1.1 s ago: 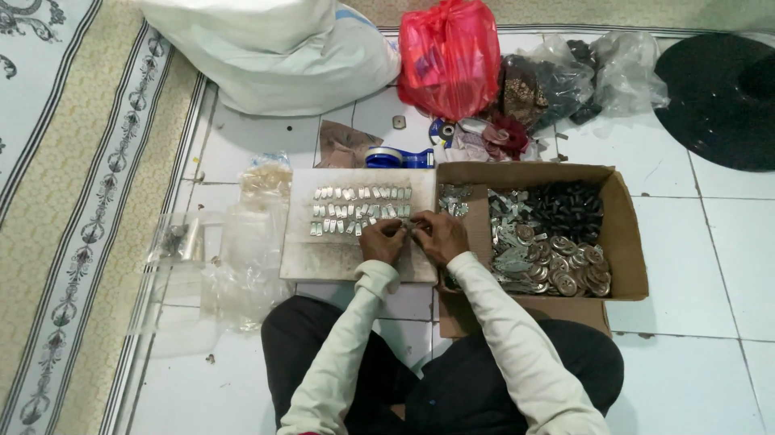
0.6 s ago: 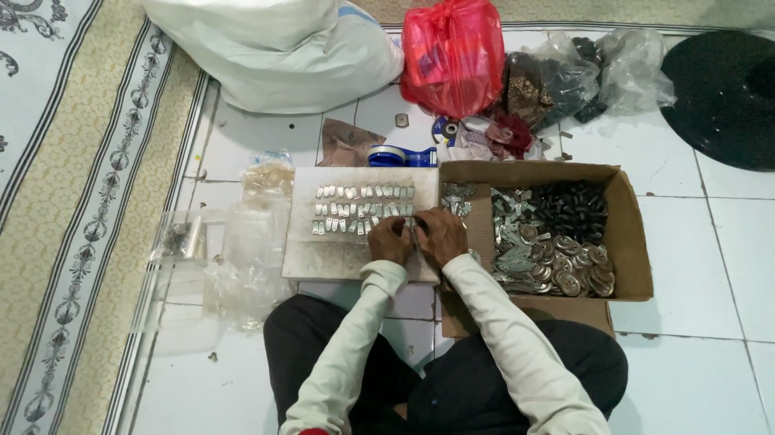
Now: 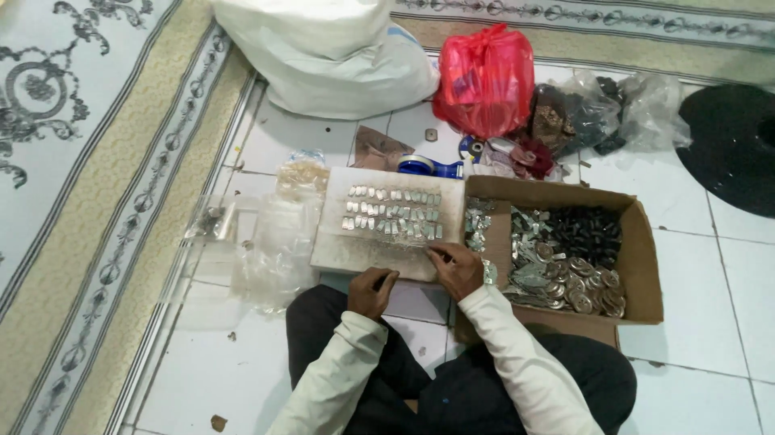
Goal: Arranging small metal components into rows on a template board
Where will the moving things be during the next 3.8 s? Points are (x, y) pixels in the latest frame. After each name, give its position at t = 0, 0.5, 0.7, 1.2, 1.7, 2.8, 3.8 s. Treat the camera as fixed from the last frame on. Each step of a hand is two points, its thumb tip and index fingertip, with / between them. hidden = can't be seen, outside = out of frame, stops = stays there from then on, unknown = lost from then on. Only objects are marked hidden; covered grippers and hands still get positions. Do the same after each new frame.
small clear plastic bag: hidden hidden hidden (305, 233) (287, 242) (343, 256) (348, 260)
left hand: (398, 274)/(395, 273) (361, 265)/(363, 265) (339, 261)/(340, 247) (324, 257)/(329, 253) (332, 256)/(330, 246) (303, 257)/(312, 257) (354, 256)/(342, 250)
right hand: (428, 252)/(429, 245) (370, 257)/(372, 251) (330, 240)/(330, 232) (305, 263)/(308, 245) (284, 229)/(286, 229) (384, 246)/(387, 236) (341, 271)/(347, 244)

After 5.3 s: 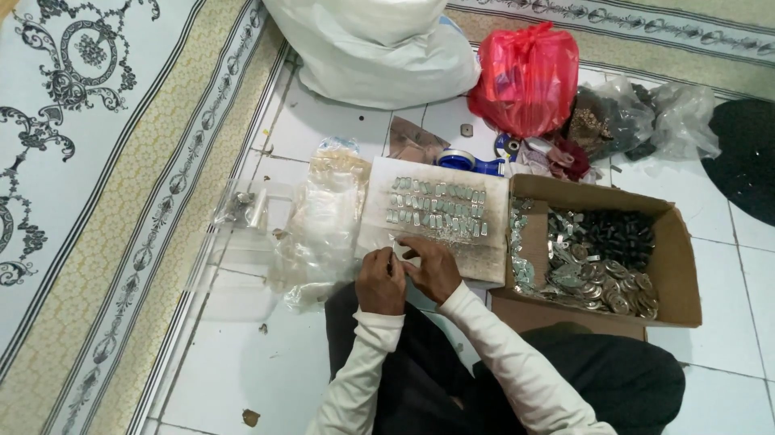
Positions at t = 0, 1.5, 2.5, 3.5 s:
left hand: (392, 258)/(391, 251) (393, 244)/(392, 241) (396, 238)/(392, 233) (390, 239)/(387, 234)
right hand: (402, 263)/(397, 242) (478, 200)/(486, 198) (436, 229)/(443, 221) (487, 210)/(487, 203)

